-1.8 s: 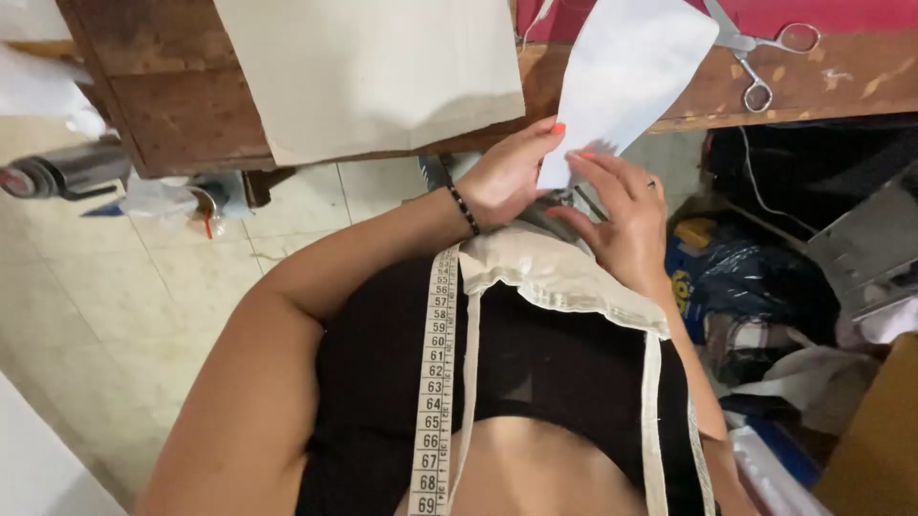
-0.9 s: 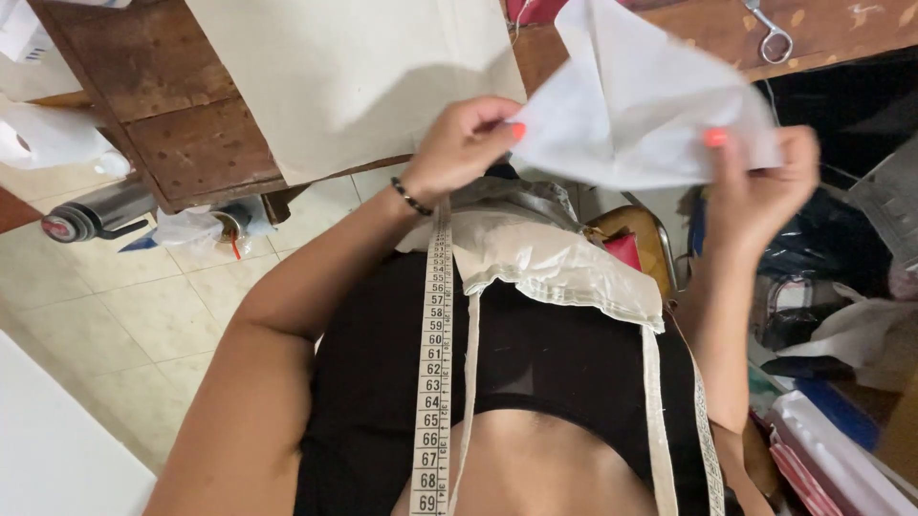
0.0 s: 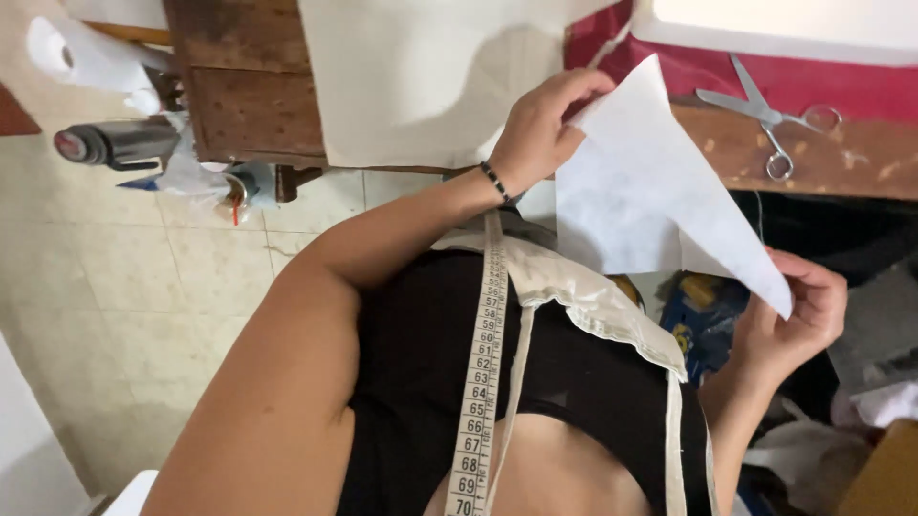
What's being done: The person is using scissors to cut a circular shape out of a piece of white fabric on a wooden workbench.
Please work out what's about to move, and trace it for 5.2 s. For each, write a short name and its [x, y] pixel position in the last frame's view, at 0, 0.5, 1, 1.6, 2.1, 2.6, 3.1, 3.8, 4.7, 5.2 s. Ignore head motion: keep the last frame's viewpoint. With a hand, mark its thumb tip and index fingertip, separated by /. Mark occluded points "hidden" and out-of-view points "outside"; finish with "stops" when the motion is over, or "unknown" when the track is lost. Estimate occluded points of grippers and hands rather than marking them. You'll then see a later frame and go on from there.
thin white fabric piece: [653, 186] [489, 127] [166, 111] [226, 103] [350, 49] [420, 52] [476, 89] [504, 116] [513, 129] [521, 136]
steel scissors: [766, 116] [766, 116] [766, 116] [766, 116] [766, 116] [766, 116] [771, 115] [715, 185] [600, 218] [604, 208]
left hand: [572, 118]/[610, 90] [379, 104]/[396, 60] [113, 150]/[80, 111] [184, 169]/[155, 123] [259, 90]/[278, 48] [509, 94]/[536, 68] [515, 135]/[532, 135] [543, 165]/[544, 179] [593, 196]/[583, 187] unknown
right hand: [773, 257]/[782, 265] [631, 248]/[625, 211] [520, 175]/[512, 145] [512, 198]/[500, 185] [532, 4]/outside [785, 156]/[802, 125] [787, 158]/[827, 108] [680, 237]/[709, 220] [568, 267]/[579, 274] [570, 251]/[585, 264]

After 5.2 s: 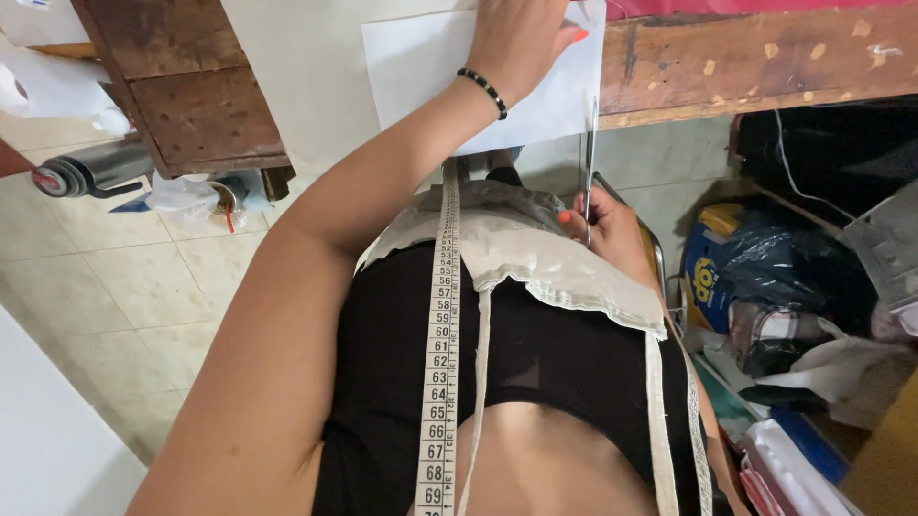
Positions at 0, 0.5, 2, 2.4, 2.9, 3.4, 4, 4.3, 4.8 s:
thin white fabric piece: [493, 90] [503, 95] [611, 130] [635, 129] [636, 153] [606, 168] [603, 185] [604, 190] [589, 183]
steel scissors: [590, 161] [591, 161] [701, 193] [704, 185] [719, 161] [727, 161] [721, 161] [727, 157] [707, 150]
right hand: [564, 210]/[582, 221] [567, 210]/[582, 220] [650, 258]/[682, 238] [646, 244]/[680, 241] [657, 236]/[688, 219] [669, 248]/[687, 222] [651, 237]/[674, 215] [656, 252]/[680, 212] [666, 207]/[691, 197]

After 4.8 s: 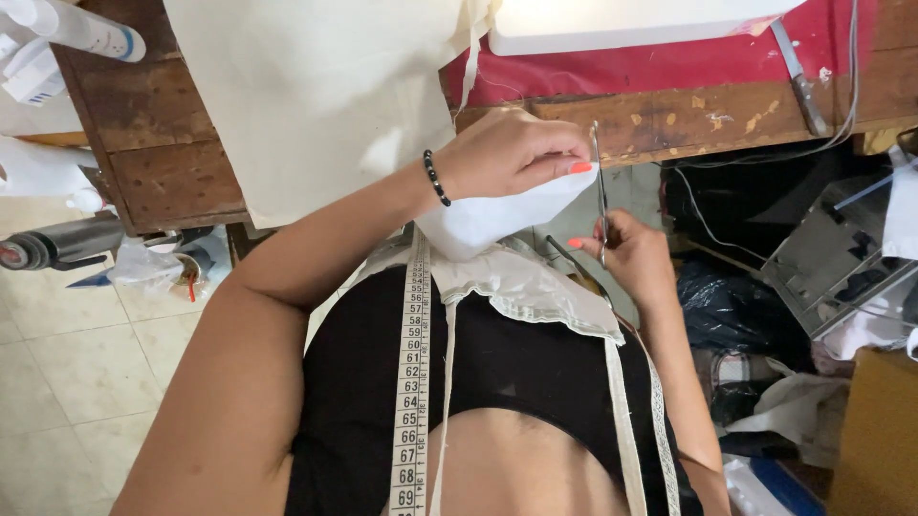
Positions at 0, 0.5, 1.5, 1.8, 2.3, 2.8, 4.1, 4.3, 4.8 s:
thin white fabric piece: [495, 212] [509, 196] [441, 118] [441, 122] [439, 123] [441, 123] [442, 124] [430, 135] [428, 130]
steel scissors: [601, 193] [600, 103] [600, 103] [600, 103] [600, 103] [600, 103] [600, 103] [603, 107] [611, 153]
left hand: [576, 161]/[580, 163] [538, 138]/[551, 140] [493, 198]/[499, 174] [487, 195]/[482, 195] [478, 216]/[486, 184] [484, 196]/[481, 187] [453, 166]/[469, 172] [437, 177]/[446, 193] [459, 183]/[460, 176]
right hand: [579, 242]/[598, 233] [580, 197]/[558, 170] [527, 162]/[532, 176] [596, 275]/[578, 276] [513, 205]/[498, 190] [510, 185]/[507, 181] [626, 139]/[630, 115] [627, 136]/[632, 111] [627, 198]/[636, 170]

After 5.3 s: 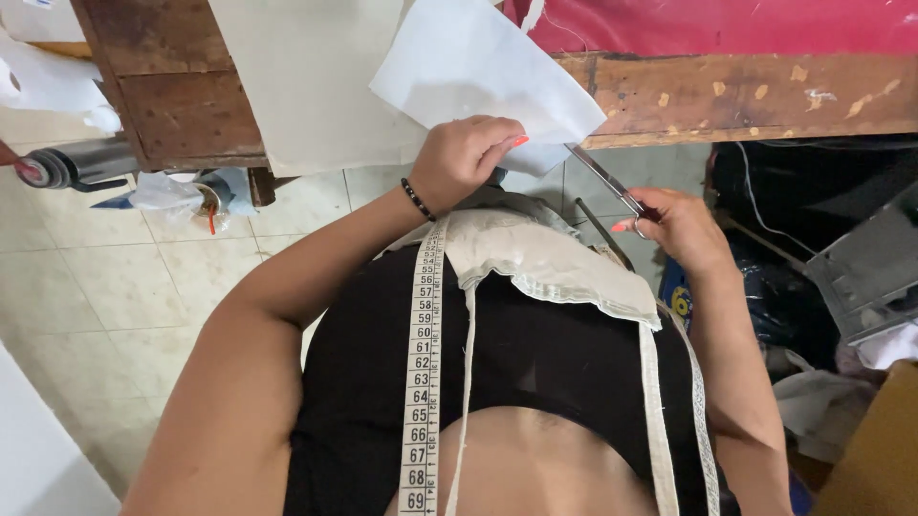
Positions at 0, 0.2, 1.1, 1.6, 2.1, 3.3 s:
thin white fabric piece: [485, 80] [480, 71] [572, 154] [404, 62] [332, 69] [269, 117]
steel scissors: [610, 181] [610, 181] [840, 63] [757, 47] [694, 69] [694, 69]
left hand: [514, 138]/[526, 132] [501, 114]/[518, 105] [571, 184]/[520, 164] [339, 106]/[317, 114] [268, 140]/[247, 129] [258, 170]/[168, 5]
right hand: [623, 229]/[623, 200] [625, 228]/[616, 200] [810, 137]/[825, 129] [750, 92]/[748, 66] [438, 85]/[456, 25] unknown

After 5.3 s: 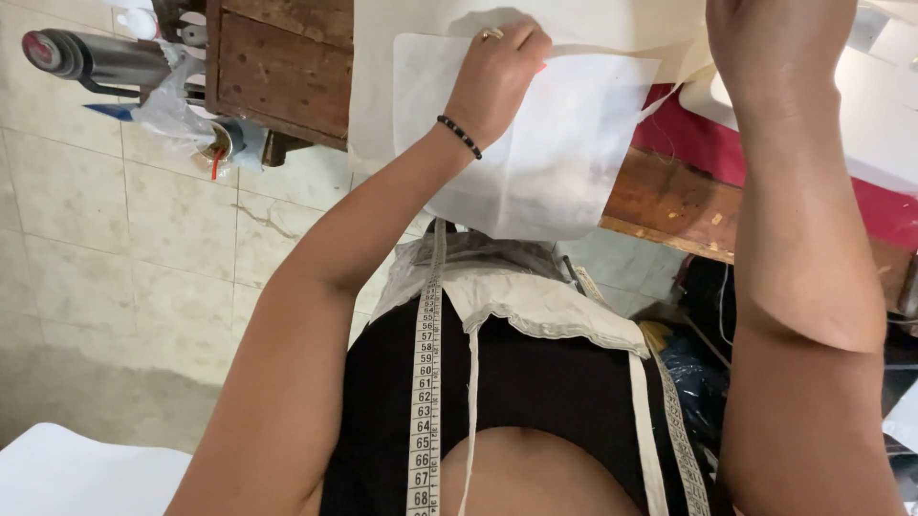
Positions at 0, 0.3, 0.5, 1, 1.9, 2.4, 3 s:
thin white fabric piece: [519, 136] [517, 135] [514, 135] [515, 128] [423, 193] [424, 195] [417, 182]
left hand: [527, 57]/[531, 56] [506, 51]/[518, 57] [488, 43]/[484, 45] [508, 59]/[518, 59] [404, 115]/[404, 79] [381, 119]/[382, 109] [374, 107]/[370, 100]

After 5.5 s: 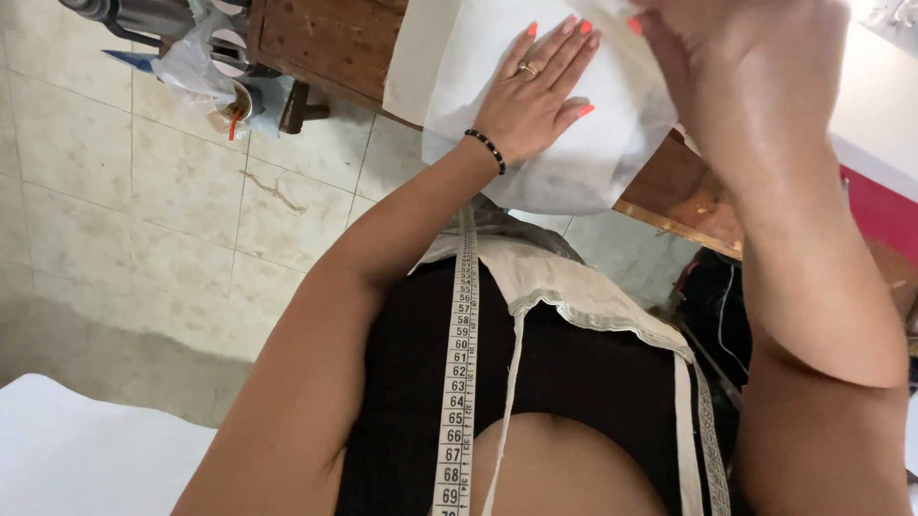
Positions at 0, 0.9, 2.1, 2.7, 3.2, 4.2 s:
thin white fabric piece: [552, 122] [513, 151] [462, 148] [446, 126] stops
large cream cloth: [617, 29] [565, 86] [551, 90] [558, 106] [561, 110] [564, 95]
left hand: [594, 105]/[595, 40] [563, 56]/[582, 17] [469, 58]/[479, 10] [604, 99]/[621, 32] [592, 98]/[604, 30] [513, 40]/outside
right hand: [642, 23]/[624, 20] [539, 243]/[532, 234] [594, 205]/[570, 187] [598, 214]/[568, 185] [545, 93]/[570, 22] [646, 91]/[681, 43]

